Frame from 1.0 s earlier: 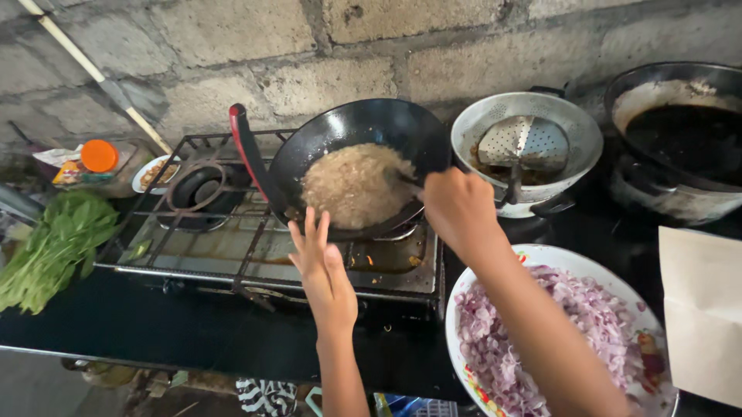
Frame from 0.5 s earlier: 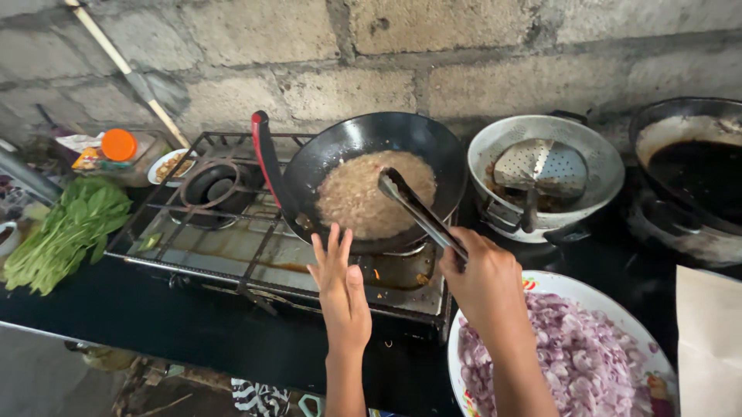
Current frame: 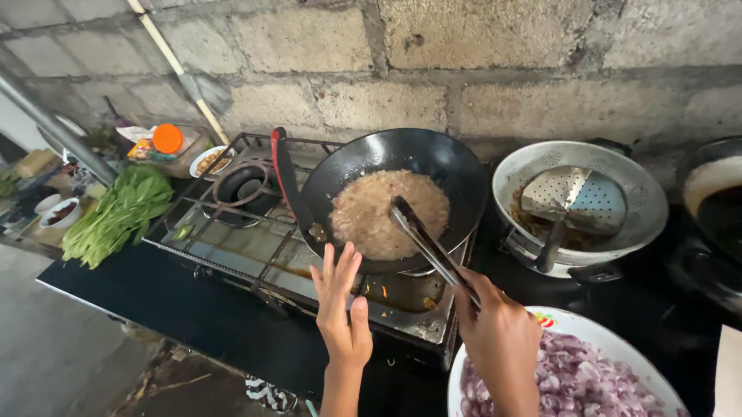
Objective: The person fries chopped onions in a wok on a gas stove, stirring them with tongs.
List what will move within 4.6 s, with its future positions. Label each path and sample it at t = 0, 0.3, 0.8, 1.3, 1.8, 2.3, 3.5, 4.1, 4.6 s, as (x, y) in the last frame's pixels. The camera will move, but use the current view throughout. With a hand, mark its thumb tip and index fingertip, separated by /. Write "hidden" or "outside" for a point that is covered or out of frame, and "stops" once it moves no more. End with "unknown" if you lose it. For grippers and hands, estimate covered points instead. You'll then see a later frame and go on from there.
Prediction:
metal tongs with black tips: (434, 251) (434, 246) (417, 269) (479, 225) (443, 248) (449, 263) (486, 230) (451, 257) (454, 251)
left hand: (360, 292)/(357, 255) (359, 297)/(355, 260) (350, 283)/(352, 251) (352, 283)/(362, 252) (356, 281)/(371, 251) (359, 281)/(373, 252) (362, 274)/(375, 244) (359, 266)/(373, 238) (362, 267)/(374, 240)
right hand: (456, 289)/(465, 273) (457, 285)/(469, 269) (440, 293)/(446, 280) (490, 233)/(503, 239) (467, 252)/(466, 251) (481, 283)/(486, 282) (494, 236)/(516, 247) (470, 265)/(487, 273) (468, 263)/(481, 266)

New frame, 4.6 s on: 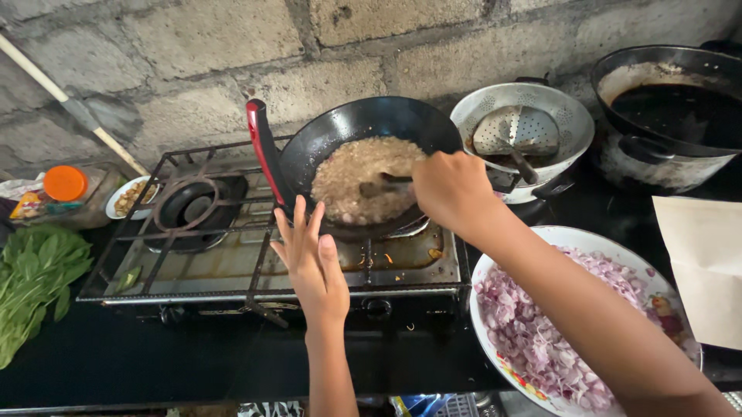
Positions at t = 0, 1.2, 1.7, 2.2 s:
metal tongs with black tips: (401, 183) (403, 148) (374, 181) (383, 200)
right hand: (419, 187)/(431, 185) (408, 143)/(429, 139) (396, 170)/(420, 164) (417, 198)/(421, 199)

